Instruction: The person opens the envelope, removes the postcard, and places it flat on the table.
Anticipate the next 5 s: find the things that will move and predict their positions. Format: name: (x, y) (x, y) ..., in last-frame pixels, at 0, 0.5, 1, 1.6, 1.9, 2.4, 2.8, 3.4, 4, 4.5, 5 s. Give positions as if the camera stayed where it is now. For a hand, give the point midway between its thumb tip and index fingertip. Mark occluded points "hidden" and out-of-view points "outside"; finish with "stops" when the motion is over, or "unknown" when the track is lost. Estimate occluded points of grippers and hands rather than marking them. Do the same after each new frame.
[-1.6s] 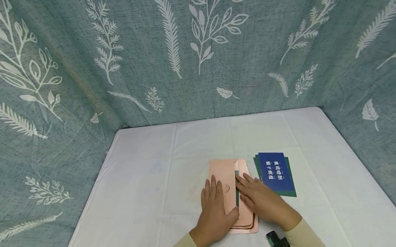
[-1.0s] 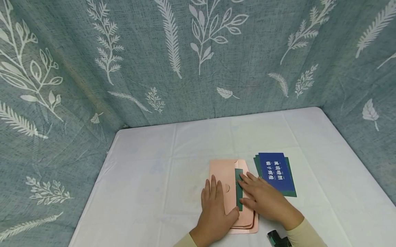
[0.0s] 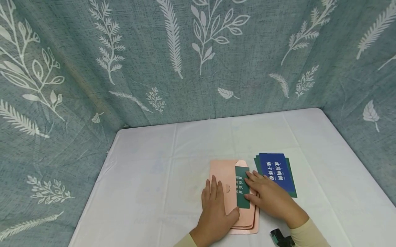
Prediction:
green postcard with white text: (241, 187) (243, 186) (244, 183) (245, 182) stops
right hand: (235, 185) (237, 183) (239, 181) (242, 180) (243, 177) (251, 163) (257, 161) (251, 166) (247, 170) stops

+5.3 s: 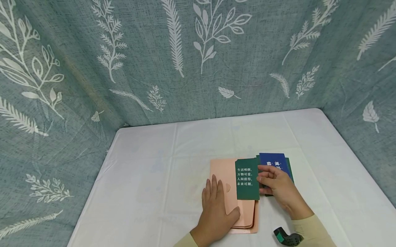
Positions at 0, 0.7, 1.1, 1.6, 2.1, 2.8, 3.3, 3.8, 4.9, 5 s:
green postcard with white text: (247, 179) (249, 178) (253, 176) (256, 173) (260, 171) (267, 167) (271, 166) (277, 165) (279, 169) (278, 170)
right hand: (248, 170) (251, 168) (255, 166) (258, 164) (263, 162) (268, 159) (272, 157) (278, 156) (281, 160) (281, 161)

